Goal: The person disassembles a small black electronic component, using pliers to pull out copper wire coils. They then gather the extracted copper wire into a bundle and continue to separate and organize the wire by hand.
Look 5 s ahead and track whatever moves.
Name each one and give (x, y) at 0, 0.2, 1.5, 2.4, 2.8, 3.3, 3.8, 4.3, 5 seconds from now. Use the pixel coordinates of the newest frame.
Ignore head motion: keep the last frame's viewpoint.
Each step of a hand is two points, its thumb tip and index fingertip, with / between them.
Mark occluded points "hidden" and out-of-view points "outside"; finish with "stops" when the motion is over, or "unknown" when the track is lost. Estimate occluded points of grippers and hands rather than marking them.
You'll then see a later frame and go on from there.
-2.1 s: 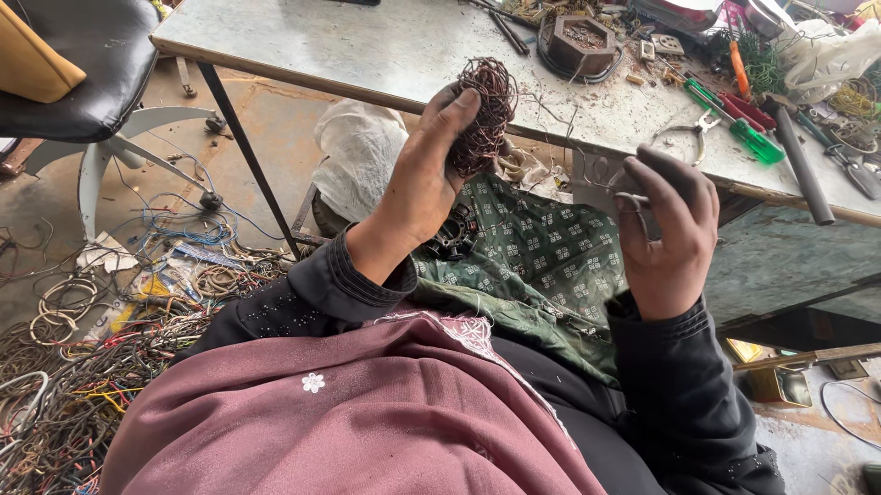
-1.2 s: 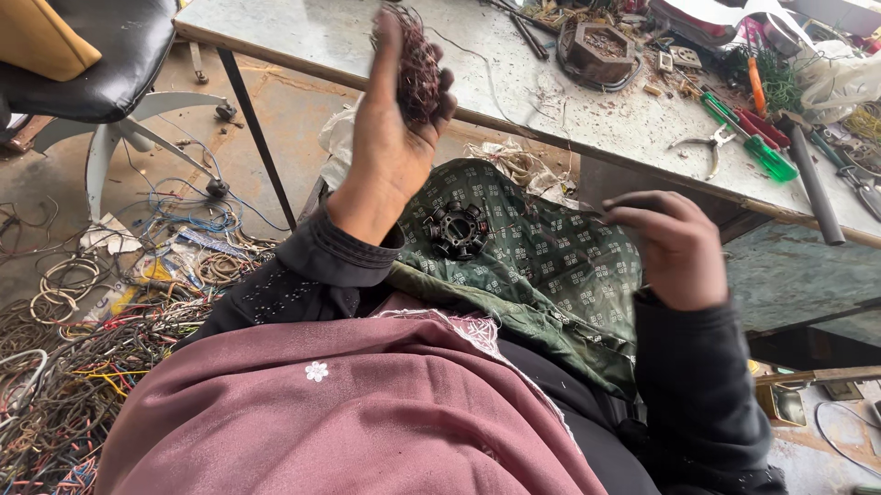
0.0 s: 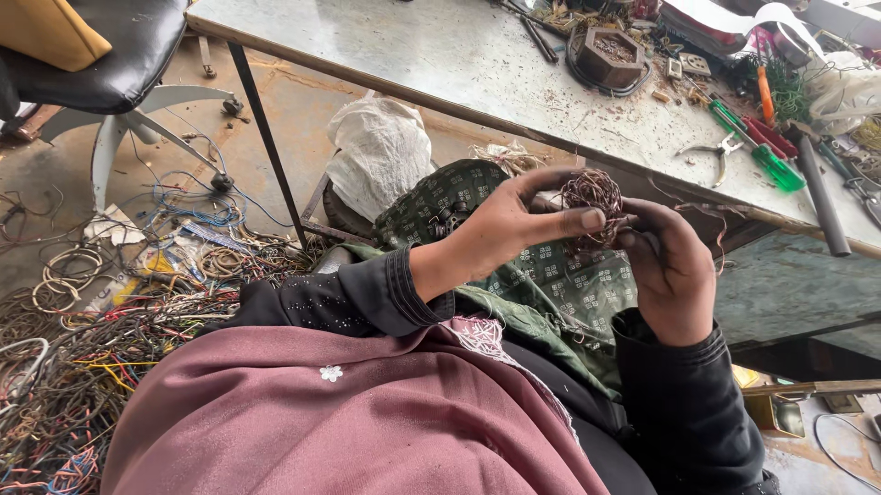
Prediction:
tangled copper wire bundle: (592, 210) (602, 223) (605, 236) (604, 189) (615, 224) (667, 252) (674, 242) (671, 248) (521, 174)
left hand: (587, 224)/(594, 177) (575, 182)/(601, 205) (579, 244)/(615, 209) (589, 226)/(606, 151) (592, 261)/(628, 189) (386, 413)/(398, 365) (499, 403)/(523, 354) (424, 363)/(487, 299) (531, 182)/(530, 164)
right hand: (628, 233)/(626, 199) (620, 258)/(635, 193) (615, 286)/(696, 188) (632, 246)/(634, 218) (597, 257)/(678, 190) (654, 284)/(698, 225) (675, 284)/(713, 240) (662, 290)/(709, 232) (605, 262)/(628, 232)

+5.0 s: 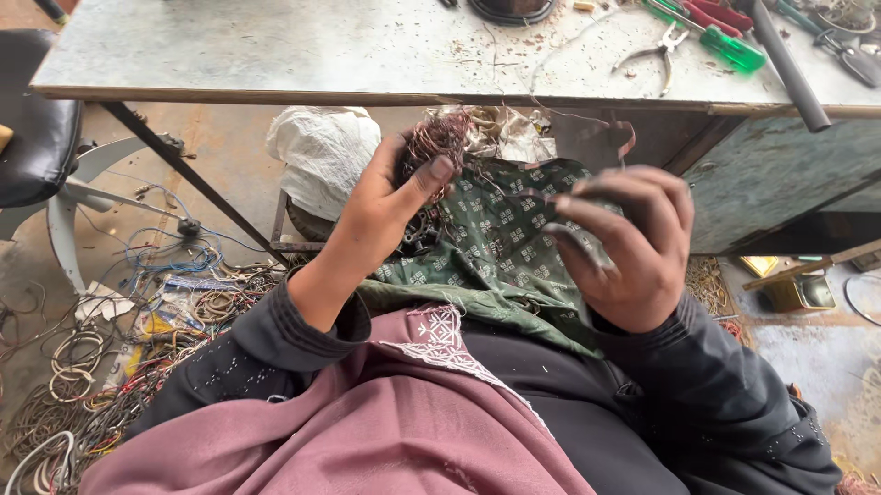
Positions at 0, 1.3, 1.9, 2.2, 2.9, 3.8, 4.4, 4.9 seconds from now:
tangled copper wire bundle: (432, 154) (324, 88) (398, 142) (423, 157) (461, 181) (459, 199) (448, 212) (453, 193)
left hand: (441, 164)/(445, 137) (307, 92)/(333, 78) (396, 134)/(406, 130) (432, 167)/(433, 146) (465, 198)/(471, 164) (475, 216)/(460, 166) (458, 232)/(473, 188) (422, 216)/(455, 144)
right hand: (546, 233)/(559, 199) (640, 138)/(629, 127) (635, 167)/(631, 156) (604, 187)/(609, 161) (518, 239)/(513, 177) (505, 252)/(491, 236) (599, 182)/(589, 175) (557, 201)/(545, 190)

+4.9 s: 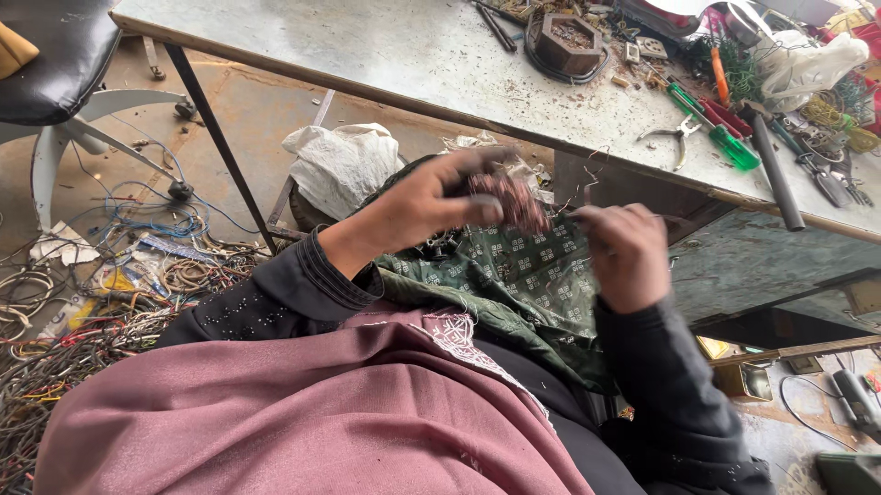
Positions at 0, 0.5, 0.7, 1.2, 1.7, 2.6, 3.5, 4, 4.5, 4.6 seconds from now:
tangled copper wire bundle: (509, 201) (517, 213) (503, 237) (523, 275) (527, 276) (542, 249) (538, 283) (508, 295) (527, 265) (527, 263)
left hand: (485, 214)/(513, 160) (508, 239)/(533, 195) (505, 253)/(519, 219) (512, 269)/(539, 252) (514, 274)/(542, 252) (527, 245)/(545, 201) (517, 224)/(501, 180) (520, 232)/(531, 211) (502, 213)/(512, 188) (497, 203)/(496, 166)
right hand: (587, 229)/(579, 217) (535, 263)/(526, 246) (534, 270)/(533, 251) (558, 271)/(561, 234) (565, 260)/(560, 245) (529, 282)/(556, 207) (546, 315)/(542, 238) (517, 322)/(499, 268) (549, 262)/(546, 236) (550, 257)/(549, 234)

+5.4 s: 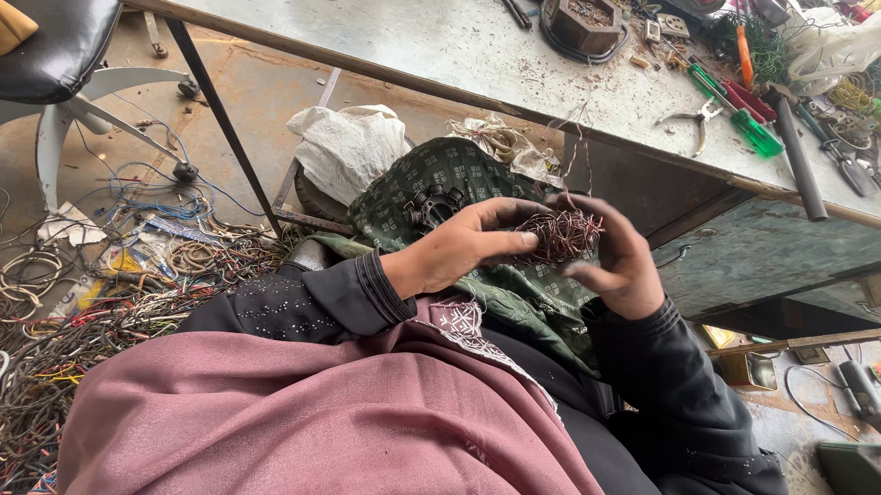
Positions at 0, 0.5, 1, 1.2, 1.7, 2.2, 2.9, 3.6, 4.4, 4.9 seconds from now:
tangled copper wire bundle: (559, 237) (511, 211) (495, 191) (495, 176) (496, 187) (512, 198) (520, 239) (544, 280) (552, 255) (544, 245)
left hand: (531, 237)/(551, 216) (495, 192)/(527, 214) (474, 153)/(514, 191) (466, 146)/(501, 184) (501, 183)/(504, 168) (526, 225)/(505, 183) (533, 254)/(518, 215) (530, 308)/(555, 262) (540, 294)/(560, 226) (523, 265)/(565, 221)
right hand: (559, 268)/(568, 203) (575, 234)/(566, 211) (575, 241)/(553, 210) (559, 246)/(543, 218) (514, 272)/(527, 206) (545, 250)/(548, 205) (545, 284)/(534, 266) (588, 302)/(572, 242) (567, 283)/(574, 231) (558, 266)/(588, 197)

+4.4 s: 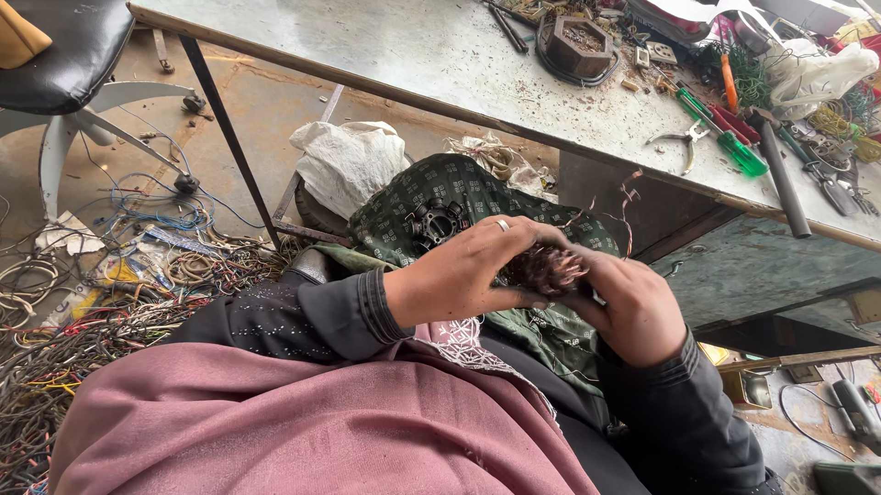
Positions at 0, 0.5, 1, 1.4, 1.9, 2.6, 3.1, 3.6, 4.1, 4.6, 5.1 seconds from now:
tangled copper wire bundle: (548, 269) (541, 259) (540, 291) (587, 282) (684, 235) (658, 226) (626, 313) (638, 237) (625, 234) (590, 262) (626, 243)
left hand: (537, 306)/(556, 241) (520, 278)/(561, 236) (531, 305)/(563, 279) (560, 320)/(550, 221) (520, 247)/(554, 227) (526, 249)/(545, 234) (528, 254)/(549, 241) (524, 254)/(541, 200) (526, 273)/(566, 250) (521, 280)/(554, 253) (531, 274)/(561, 217)
right hand: (562, 297)/(569, 247) (554, 280)/(582, 215) (531, 303)/(551, 230) (543, 308)/(578, 238) (665, 259)/(717, 215) (627, 236)/(665, 200) (649, 328)/(603, 285) (689, 232)/(635, 210) (642, 255)/(648, 219) (568, 289)/(599, 212) (600, 255)/(637, 215)

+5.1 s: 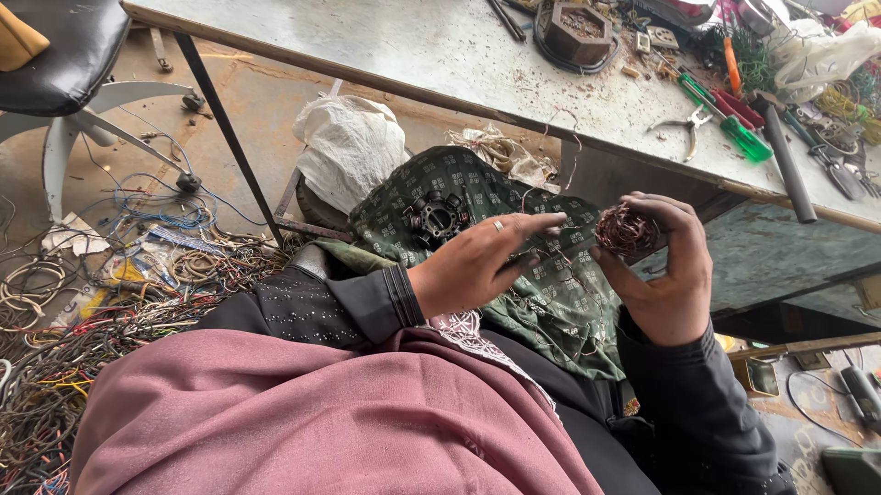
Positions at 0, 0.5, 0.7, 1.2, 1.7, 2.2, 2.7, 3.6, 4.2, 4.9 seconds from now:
tangled copper wire bundle: (628, 234) (609, 243) (579, 263) (569, 299) (582, 294) (560, 248) (517, 191) (510, 209) (560, 295) (543, 231)
left hand: (532, 267)/(561, 209) (544, 289)/(563, 273) (543, 300)/(558, 287) (532, 291)/(543, 254) (531, 324)/(565, 291) (549, 291)/(563, 227) (530, 225)/(530, 196) (526, 218)/(523, 192) (541, 312)/(577, 276) (546, 263)/(555, 203)
right hand: (601, 247)/(638, 205) (578, 265)/(648, 226) (566, 290)/(608, 234) (560, 336)/(581, 270) (575, 333)/(585, 261) (576, 291)/(598, 212) (537, 282)/(552, 253) (591, 269)/(572, 238) (599, 265)/(581, 246) (587, 255)/(580, 239)

